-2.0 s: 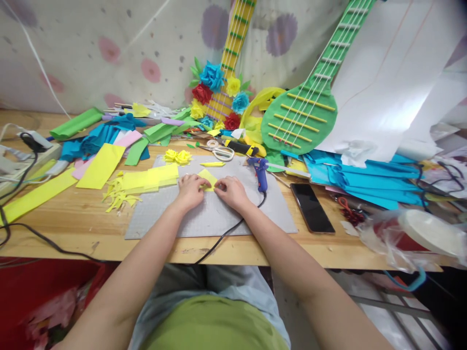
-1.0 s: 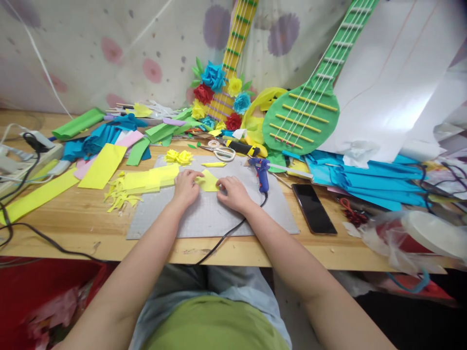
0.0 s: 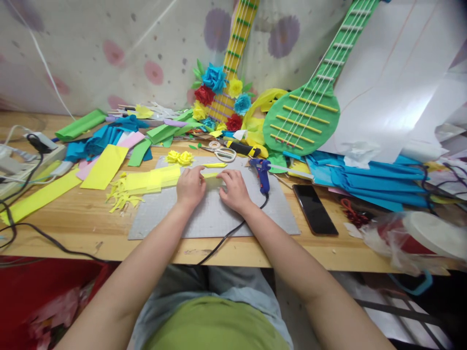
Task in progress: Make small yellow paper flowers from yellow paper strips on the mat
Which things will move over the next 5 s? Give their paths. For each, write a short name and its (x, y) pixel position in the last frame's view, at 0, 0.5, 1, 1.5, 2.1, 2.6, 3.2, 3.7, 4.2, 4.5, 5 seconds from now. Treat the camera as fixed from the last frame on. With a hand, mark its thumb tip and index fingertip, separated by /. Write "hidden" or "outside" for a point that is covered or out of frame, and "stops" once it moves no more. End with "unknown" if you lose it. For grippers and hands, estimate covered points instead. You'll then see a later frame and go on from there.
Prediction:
left hand: (201, 181)/(204, 170) (207, 189)/(212, 180) (208, 188)/(208, 186) (202, 187)/(208, 186) (204, 187)/(207, 186) (205, 187)/(207, 185) (208, 184)/(207, 185) (214, 184)/(211, 183) (205, 185)/(212, 183) (206, 185)/(212, 183) (206, 183)/(209, 177)
right hand: (223, 189)/(216, 178) (221, 187)/(217, 188) (219, 185)/(219, 188) (219, 193)/(214, 188) (217, 185)/(217, 188) (218, 184)/(219, 186) (218, 184)/(219, 184) (218, 185)/(218, 181) stops

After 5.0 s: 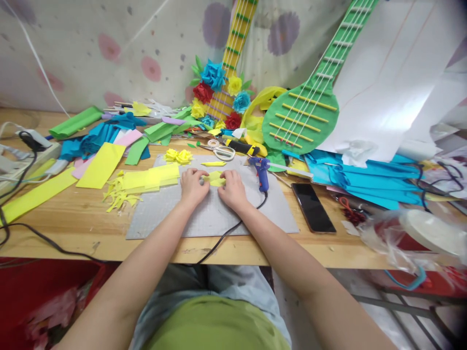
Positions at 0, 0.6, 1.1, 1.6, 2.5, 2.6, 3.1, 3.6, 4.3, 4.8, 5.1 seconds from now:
left hand: (205, 182)/(208, 176) (209, 188)/(213, 185) (213, 189)/(212, 189) (210, 185)/(209, 179) (207, 185)/(210, 183) (208, 186)/(210, 185) (208, 186)/(210, 184) (203, 186)/(211, 182) (204, 185)/(206, 185) (204, 182)/(205, 183) (206, 181)/(205, 182)

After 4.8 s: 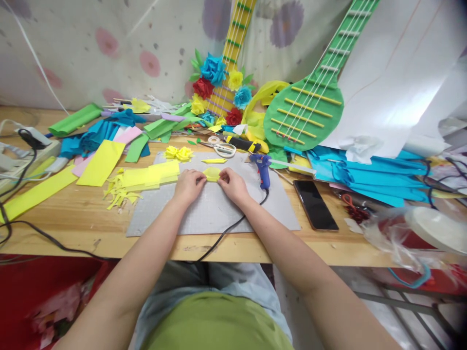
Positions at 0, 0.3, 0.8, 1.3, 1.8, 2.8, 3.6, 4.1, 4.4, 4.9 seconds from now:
left hand: (205, 179)/(206, 180) (206, 179)/(206, 179) (209, 181)/(207, 181) (208, 180)/(207, 181) (207, 180)/(209, 178) (203, 182)/(210, 181) (211, 167)/(217, 165) (205, 180)/(207, 170) (208, 183)/(211, 181) (210, 182)/(210, 184)
right hand: (220, 181)/(219, 177) (223, 181)/(220, 175) (222, 182)/(221, 174) (223, 180)/(221, 172) (223, 179)/(220, 176) (225, 180)/(220, 176) (233, 176)/(233, 166) (220, 182)/(216, 176) (228, 179)/(221, 178) (228, 183)/(223, 177)

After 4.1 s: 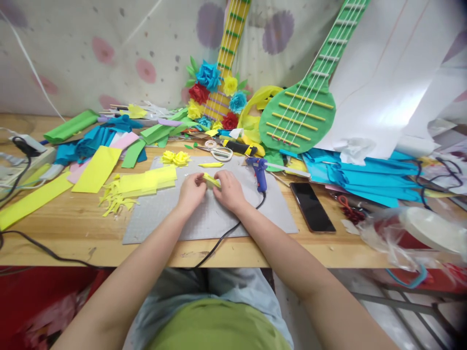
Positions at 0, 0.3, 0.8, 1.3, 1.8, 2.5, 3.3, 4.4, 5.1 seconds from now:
left hand: (202, 184)/(204, 174) (205, 188)/(208, 185) (207, 187)/(207, 188) (208, 184)/(207, 187) (208, 185)/(206, 187) (209, 184)/(209, 184) (205, 183)/(203, 173) (206, 188)/(208, 186) (216, 188)/(215, 187)
right hand: (217, 186)/(213, 180) (225, 183)/(218, 182) (224, 187)/(220, 181) (223, 182)/(222, 174) (223, 181)/(221, 175) (223, 182)/(220, 178) (223, 177)/(221, 172) (221, 183)/(218, 184) (220, 181)/(222, 173)

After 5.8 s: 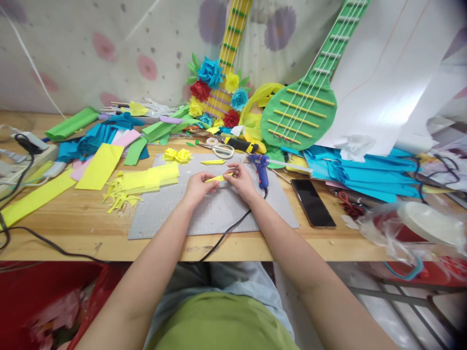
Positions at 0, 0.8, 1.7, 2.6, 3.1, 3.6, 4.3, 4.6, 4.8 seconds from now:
small folded yellow paper piece: (216, 179) (218, 179) (223, 178) (222, 178) (222, 177) (228, 172) (220, 180) stops
left hand: (221, 182)/(216, 179) (223, 182)/(217, 180) (224, 183)/(216, 180) (224, 178)/(218, 182) (217, 178)/(211, 183) (206, 176)/(204, 179) (215, 174)/(210, 174) (219, 182)/(213, 181) (218, 183)/(212, 183)
right hand: (224, 176)/(229, 167) (223, 176)/(228, 168) (226, 169)/(229, 168) (221, 176)/(224, 170) (225, 172)/(233, 167) (234, 166)/(241, 165) (226, 173)/(231, 169) stops

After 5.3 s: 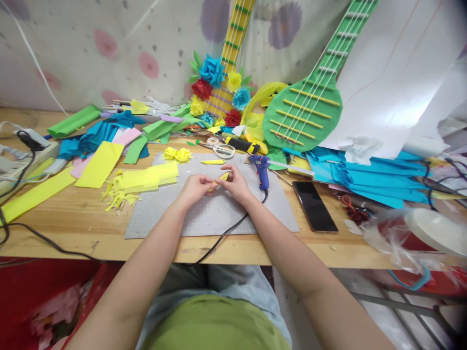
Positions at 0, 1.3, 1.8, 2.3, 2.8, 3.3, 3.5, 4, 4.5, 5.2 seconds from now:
small folded yellow paper piece: (223, 178) (216, 166) stops
small flat yellow paper piece: hidden hidden hidden hidden (165, 171) (161, 158) (153, 160) (168, 170) (215, 176) (213, 181)
small stack of yellow paper pieces: (166, 173) (166, 173) (166, 173) (167, 171) (170, 171) (161, 159) (155, 162) (151, 161) stops
left hand: (222, 186)/(216, 185) (210, 167)/(201, 159) (170, 173)/(171, 163) (161, 171)/(167, 166) (170, 177)/(171, 170) (158, 159)/(156, 159) (157, 157)/(155, 158) (166, 180)/(166, 173) (209, 183)/(210, 185) (205, 184)/(200, 171)
right hand: (217, 180)/(222, 170) (231, 166)/(233, 167) (229, 168)/(229, 170) (228, 168)/(228, 170) (227, 169)/(226, 173) (226, 170)/(225, 174) (225, 171)/(225, 175) (224, 172)/(224, 177) (222, 182)/(222, 165) (222, 186)/(221, 176)

